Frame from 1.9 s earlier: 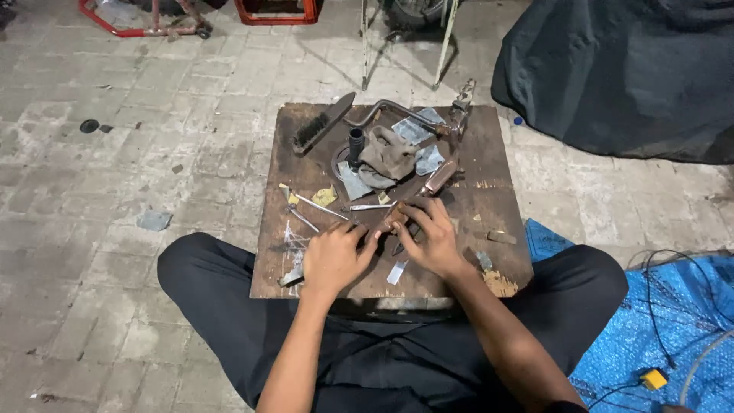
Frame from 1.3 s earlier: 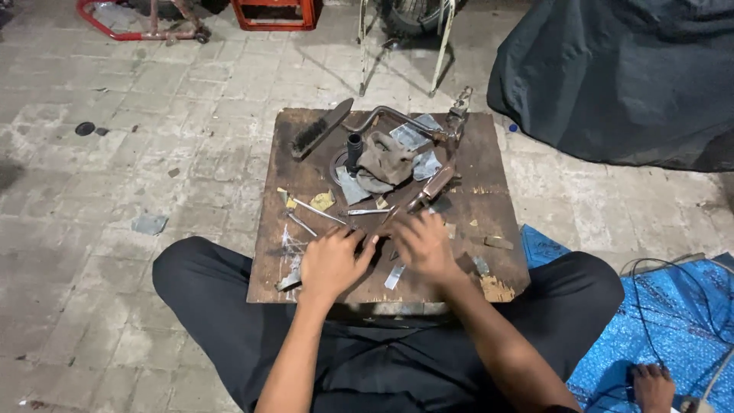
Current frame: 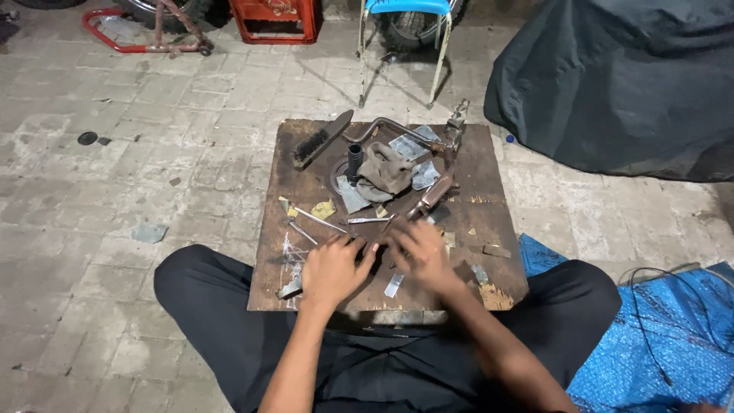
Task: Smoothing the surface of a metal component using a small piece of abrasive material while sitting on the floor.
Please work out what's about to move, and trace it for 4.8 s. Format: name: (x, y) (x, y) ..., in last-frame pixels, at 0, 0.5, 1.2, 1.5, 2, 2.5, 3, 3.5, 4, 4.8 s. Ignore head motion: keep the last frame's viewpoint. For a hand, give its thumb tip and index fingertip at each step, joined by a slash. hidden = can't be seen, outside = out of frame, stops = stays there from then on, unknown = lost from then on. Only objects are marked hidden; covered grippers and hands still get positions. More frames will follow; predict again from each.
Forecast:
right hand: (390, 244)/(391, 234) (397, 230)/(398, 225) (390, 234)/(392, 232) (400, 222)/(401, 222) (388, 238)/(389, 235) (401, 222)/(400, 220) (399, 237)/(393, 231) (397, 233)/(395, 233) (403, 228)/(402, 229) (394, 238)/(394, 239)

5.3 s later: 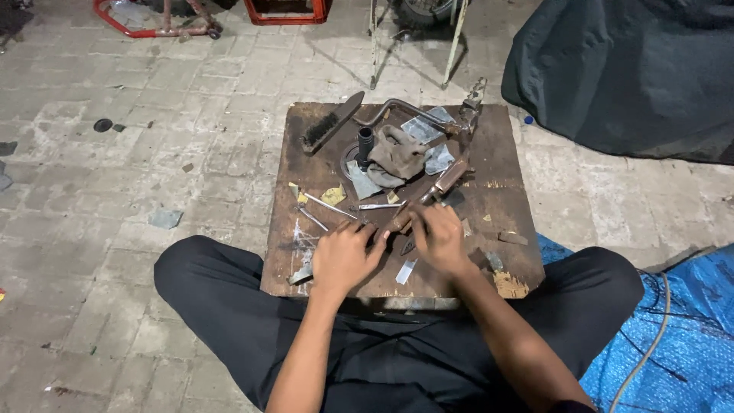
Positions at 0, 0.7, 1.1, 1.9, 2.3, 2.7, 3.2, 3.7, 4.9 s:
small piece of sandpaper: (414, 212) (406, 223) (403, 222) (409, 211) (412, 214) (409, 212) (413, 210) (406, 217) (416, 209)
right hand: (412, 213)/(409, 213) (402, 225)/(405, 227) (401, 226)/(400, 223) (408, 216)/(407, 211) (410, 219)/(408, 216) (407, 217)/(406, 210) (413, 214)/(410, 211) (409, 222)/(403, 220) (415, 216)/(409, 213)

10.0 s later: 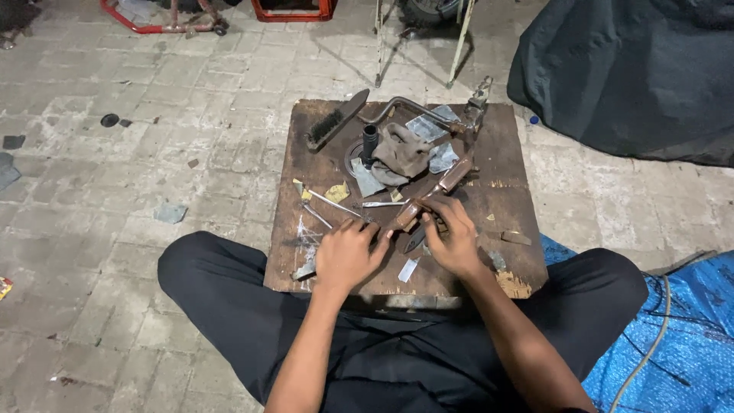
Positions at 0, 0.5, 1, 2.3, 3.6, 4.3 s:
small piece of sandpaper: (423, 205) (420, 201) (414, 201) (414, 207) (438, 211) (416, 211)
right hand: (425, 213)/(421, 202) (420, 214)/(413, 196) (422, 216)/(414, 196) (405, 243)/(411, 204) (442, 213)/(434, 205) (423, 221)/(414, 211)

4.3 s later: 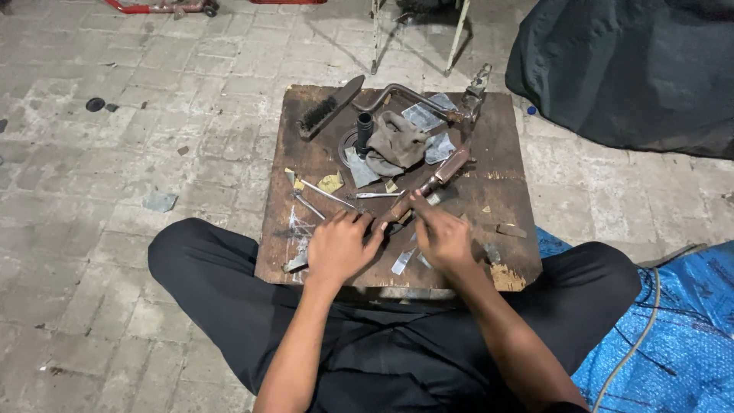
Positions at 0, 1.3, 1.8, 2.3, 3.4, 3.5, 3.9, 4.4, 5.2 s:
small piece of sandpaper: (415, 202) (403, 217) (423, 212) (461, 244) (399, 221) (415, 205) (421, 199) (407, 217) (421, 204)
right hand: (422, 213)/(413, 202) (411, 225)/(395, 219) (431, 218)/(419, 213) (441, 252)/(449, 249) (406, 236)/(394, 219) (420, 225)/(410, 201) (424, 219)/(418, 194) (413, 230)/(398, 218) (420, 205)/(418, 203)

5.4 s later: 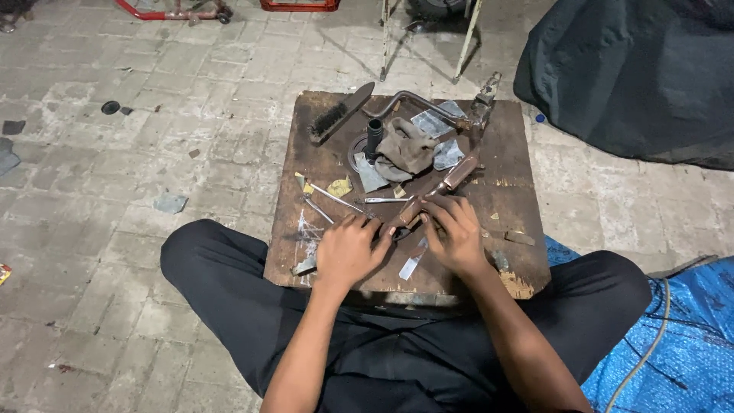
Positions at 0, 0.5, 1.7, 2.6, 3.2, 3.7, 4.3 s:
small piece of sandpaper: (424, 208) (416, 214) (421, 210) (421, 210) (412, 218) (424, 205) (422, 208)
right hand: (421, 210)/(421, 204) (417, 218)/(414, 215) (421, 215)/(415, 209) (429, 222)/(416, 209) (422, 229)/(407, 220) (431, 211)/(419, 202) (429, 215)/(413, 210)

